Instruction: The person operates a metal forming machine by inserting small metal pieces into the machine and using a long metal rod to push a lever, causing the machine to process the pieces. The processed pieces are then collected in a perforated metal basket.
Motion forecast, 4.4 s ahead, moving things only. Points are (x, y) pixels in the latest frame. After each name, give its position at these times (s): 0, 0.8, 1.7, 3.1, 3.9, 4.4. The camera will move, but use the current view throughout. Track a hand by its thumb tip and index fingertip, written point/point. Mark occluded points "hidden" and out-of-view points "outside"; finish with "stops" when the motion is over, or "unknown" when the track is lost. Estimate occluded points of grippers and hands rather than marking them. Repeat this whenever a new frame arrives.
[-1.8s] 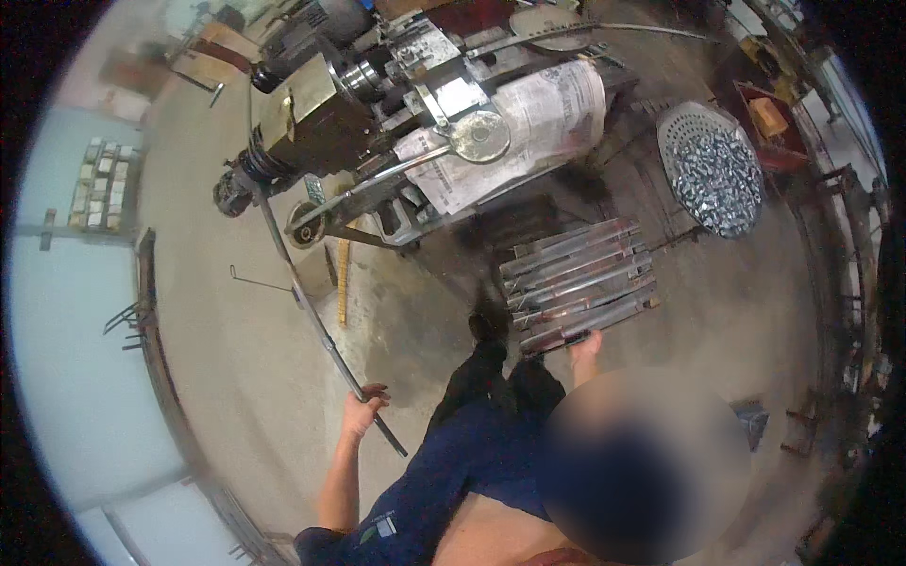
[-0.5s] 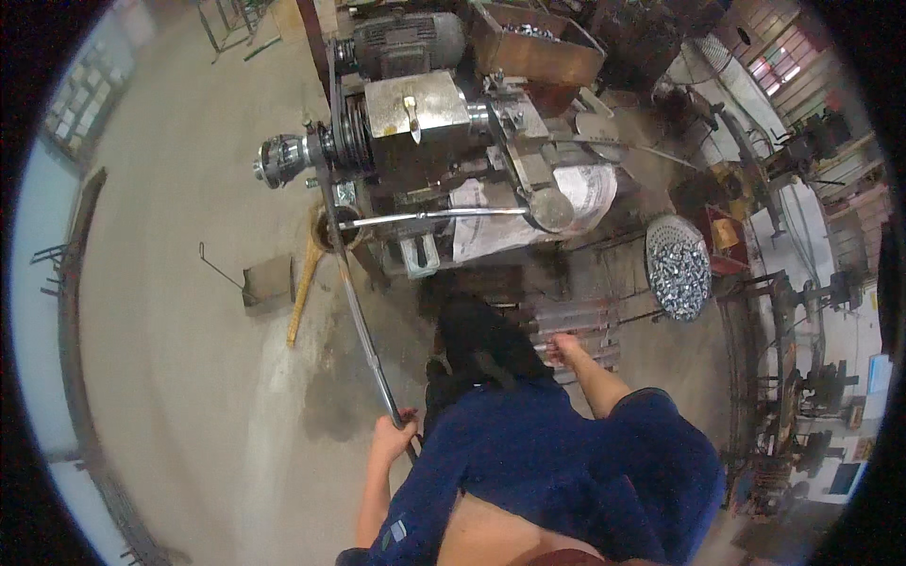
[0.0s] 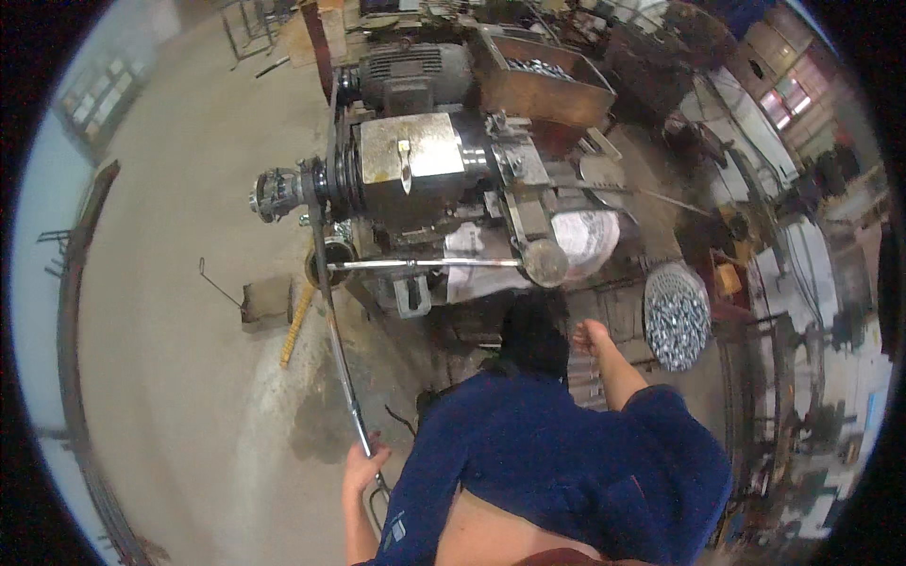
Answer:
long steel clamping lever rod: (340, 354) (360, 357) (364, 342) stops
slatted metal stool: (583, 361) (576, 325) (571, 327) hidden hidden (611, 380)
left hand: (389, 452)/(376, 436) (461, 480)/(447, 479) (464, 388)/(456, 384) (449, 341)/(446, 339) (461, 383)/(461, 386) (460, 397)/(458, 400)
right hand: (582, 323)/(584, 328) (565, 303)/(571, 305) (555, 284)/(554, 284) (578, 356)/(576, 353) (570, 370)/(568, 372) (570, 351)/(568, 354)

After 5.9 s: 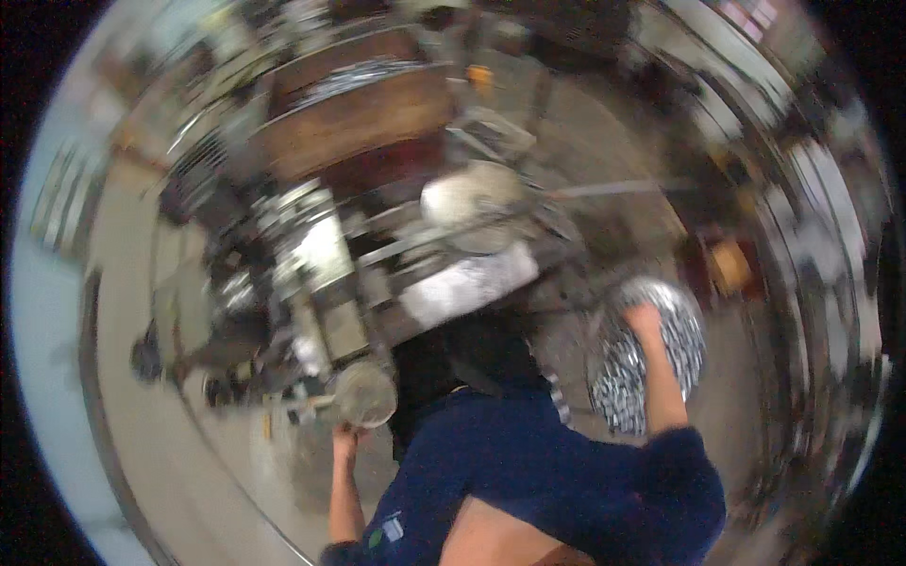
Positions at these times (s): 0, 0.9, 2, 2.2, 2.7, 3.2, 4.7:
long steel clamping lever rod: (238, 488) (238, 488) (238, 488) (248, 491) (240, 477) (195, 471) (205, 485)
steel carriage lever with large disc: (616, 188) (616, 188) (616, 188) (616, 188) (616, 188) (616, 188) (581, 254)
small shiny metal piece: (636, 310) (365, 327) (269, 284) (269, 280) (257, 279) (263, 274) (270, 278)
left hand: (356, 424)/(355, 417) (345, 329)/(380, 327) (237, 493)/(213, 481) (281, 520)/(266, 518) (273, 519)/(267, 517) (216, 520)/(214, 518) (243, 401)/(240, 402)
right hand: (624, 314)/(632, 313) (404, 369)/(368, 342) (292, 292)/(286, 284) (284, 286)/(284, 280) (260, 284)/(268, 270) (265, 281)/(268, 271) (623, 290)/(627, 279)

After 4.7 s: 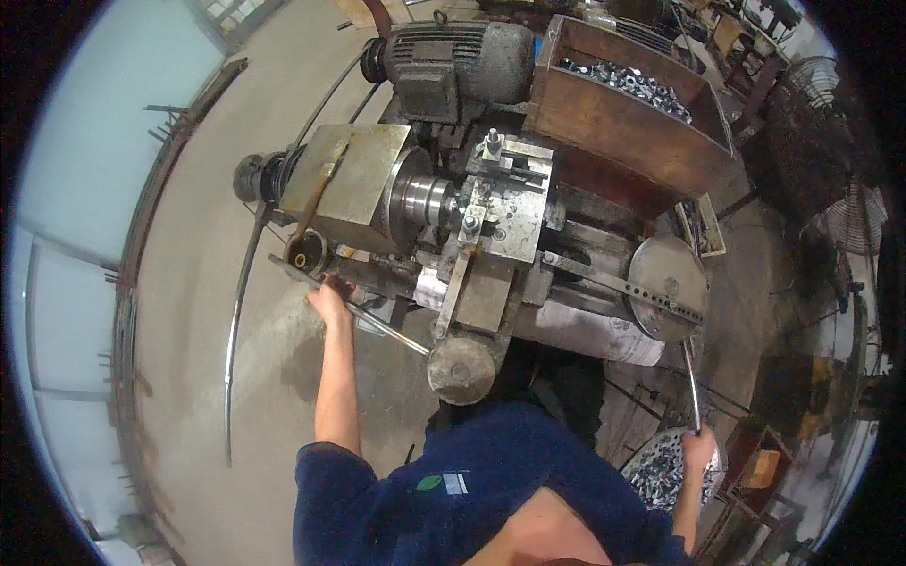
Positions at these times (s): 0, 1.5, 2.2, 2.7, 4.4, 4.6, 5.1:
long steel clamping lever rod: (234, 325) (234, 325) (234, 325) (238, 321) (262, 299) (280, 307) (280, 307)
steel carriage lever with large disc: (694, 385) (754, 348) stops
small shiny metal piece: (453, 204) (453, 204) (453, 204) (453, 204) (571, 108) hidden hidden
left hand: (330, 274)/(326, 272) (364, 309)/(354, 309) (371, 317)/(361, 313) (242, 352)/(234, 348) (278, 351)/(266, 341) (342, 295)/(340, 276) (402, 290)/(402, 282)
right hand: (691, 433)/(700, 427) (686, 388)/(703, 371) (687, 321)/(687, 297) (484, 218)/(474, 196) (563, 139)/(571, 122) (672, 131)/(678, 86) (674, 473)/(678, 468)

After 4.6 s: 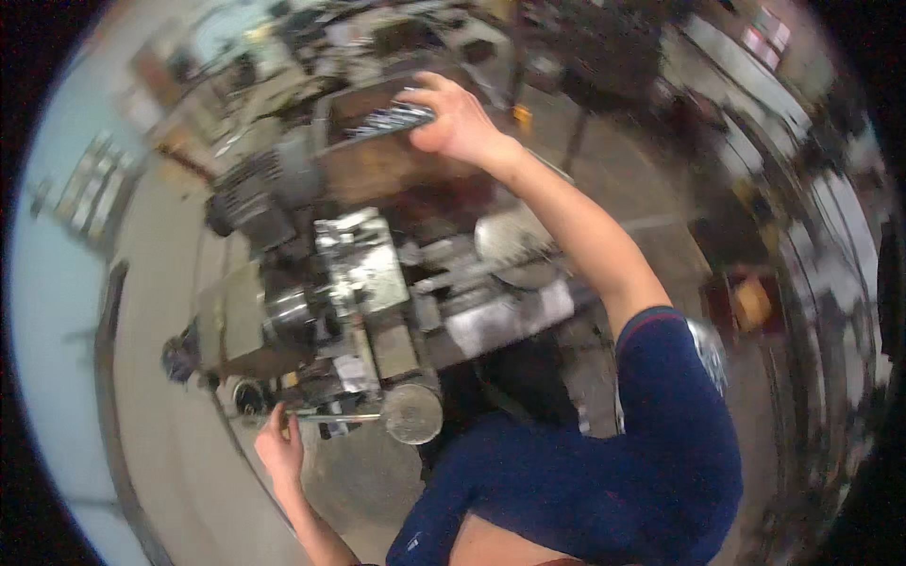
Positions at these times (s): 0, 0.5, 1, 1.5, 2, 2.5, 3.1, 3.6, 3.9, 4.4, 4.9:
long steel clamping lever rod: (241, 446) (241, 446) (241, 446) (241, 446) (267, 510) (250, 493) (205, 483) (222, 492) stops
steel feed lever with small round hub: (326, 417) (326, 417) (326, 417) (326, 417) (326, 417) (326, 417) (326, 417) (326, 417) (326, 417) (309, 433) (309, 430)
steel carriage lever with large disc: (644, 224) (644, 224) (644, 224) (644, 224) (644, 224) (644, 224) (644, 224) (647, 219) (638, 219) (616, 288) (596, 301)
small shiny metal piece: hidden (668, 351) (599, 328) (461, 283) (318, 305) (305, 304) (317, 303) stops
left hand: (290, 424)/(279, 411) (334, 394)/(331, 388) (340, 396)/(335, 391) (268, 474)/(259, 466) (306, 524)/(303, 531) (294, 524)/(290, 529) (230, 518)/(220, 513) (326, 442)/(313, 437) (298, 434)/(291, 433) (268, 419)/(270, 421) (269, 418)/(273, 422)
right hand: (423, 137)/(408, 101) (662, 361)/(664, 354) (665, 361)/(672, 354) (482, 284)/(471, 294) (330, 309)/(331, 301) (308, 306)/(314, 299) (358, 282)/(353, 272) (597, 235)/(595, 223) (636, 235)/(635, 212) (643, 312)/(645, 298) (625, 343)/(630, 334)

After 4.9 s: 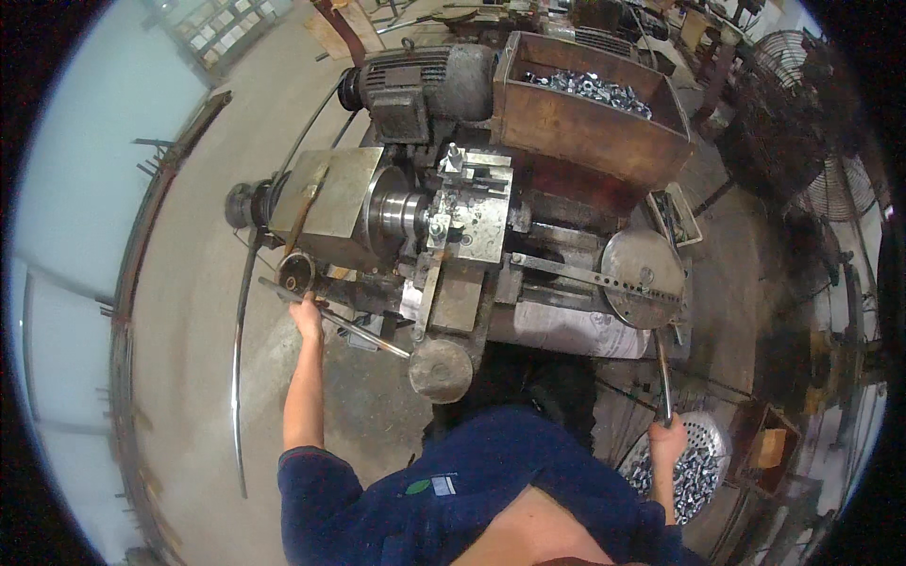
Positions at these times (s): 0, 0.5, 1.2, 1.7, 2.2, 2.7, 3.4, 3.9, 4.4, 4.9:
long steel clamping lever rod: (238, 340) (238, 340) (238, 340) (238, 340) (220, 345) (234, 355) (261, 342) (266, 335) stops
steel carriage lever with large disc: (665, 375) (732, 360) (737, 333) stops
left hand: (309, 289)/(310, 294) (315, 287)/(316, 290) (369, 329)/(360, 327) (347, 341)/(343, 331) (252, 345)/(246, 334) (231, 365)/(243, 377) (268, 377)/(272, 393) (329, 308)/(325, 295) (397, 297)/(402, 290) (402, 302)/(401, 291)
right hand: (657, 424)/(666, 420) (724, 359)/(738, 343) (664, 380)/(670, 366) (502, 223)/(497, 218) (433, 209)/(429, 209) (418, 229)/(418, 220) (430, 225)/(437, 215) (615, 173)/(613, 134) (662, 460)/(667, 453) (658, 449)/(665, 450)

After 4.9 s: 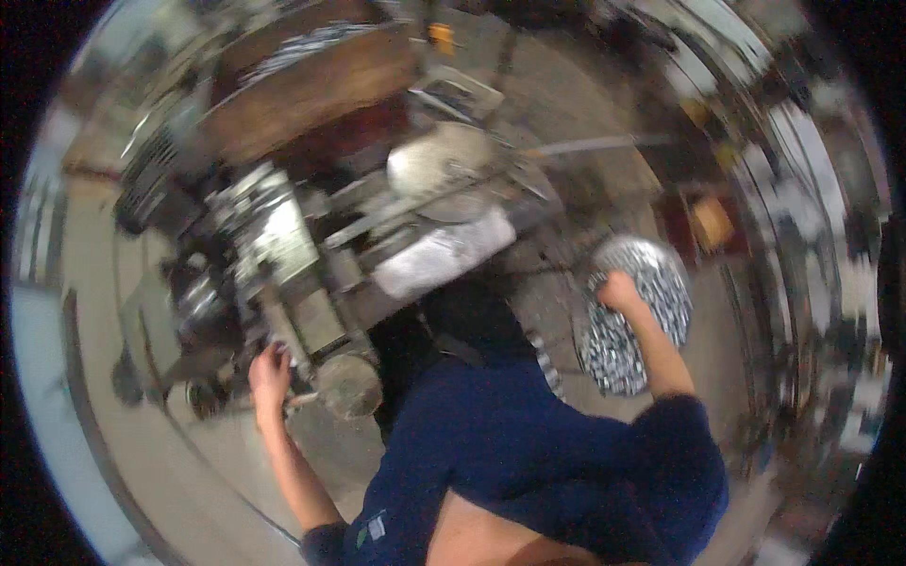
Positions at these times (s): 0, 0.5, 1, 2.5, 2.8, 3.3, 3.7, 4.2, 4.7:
long steel clamping lever rod: (219, 481) (201, 479) (228, 487) (207, 496) stops
steel feed lever with small round hub: (290, 403) (290, 403) (290, 403) (290, 403) (290, 403) (262, 410) stops
steel carriage lever with large disc: (595, 144) (595, 144) (595, 144) (604, 148) (602, 148) (567, 227) (556, 234) (602, 155) (591, 146)
small shiny metal piece: (600, 282) (397, 208) (231, 270) (239, 271) stops
left hand: (286, 352)/(279, 343) (218, 467)/(209, 461) (276, 501)/(269, 509) (275, 408)/(268, 405) (231, 419)/(232, 416) (222, 403)/(222, 405) (223, 403)/(222, 404) (222, 394)/(222, 394) (285, 401)/(275, 407)
right hand: (604, 289)/(611, 286) (429, 220)/(410, 218) (245, 281)/(244, 274) (554, 152)/(549, 137) (600, 156)/(599, 143) (597, 260)/(601, 249) (586, 273)/(590, 269) (599, 160)/(603, 139) (547, 252)/(546, 229)

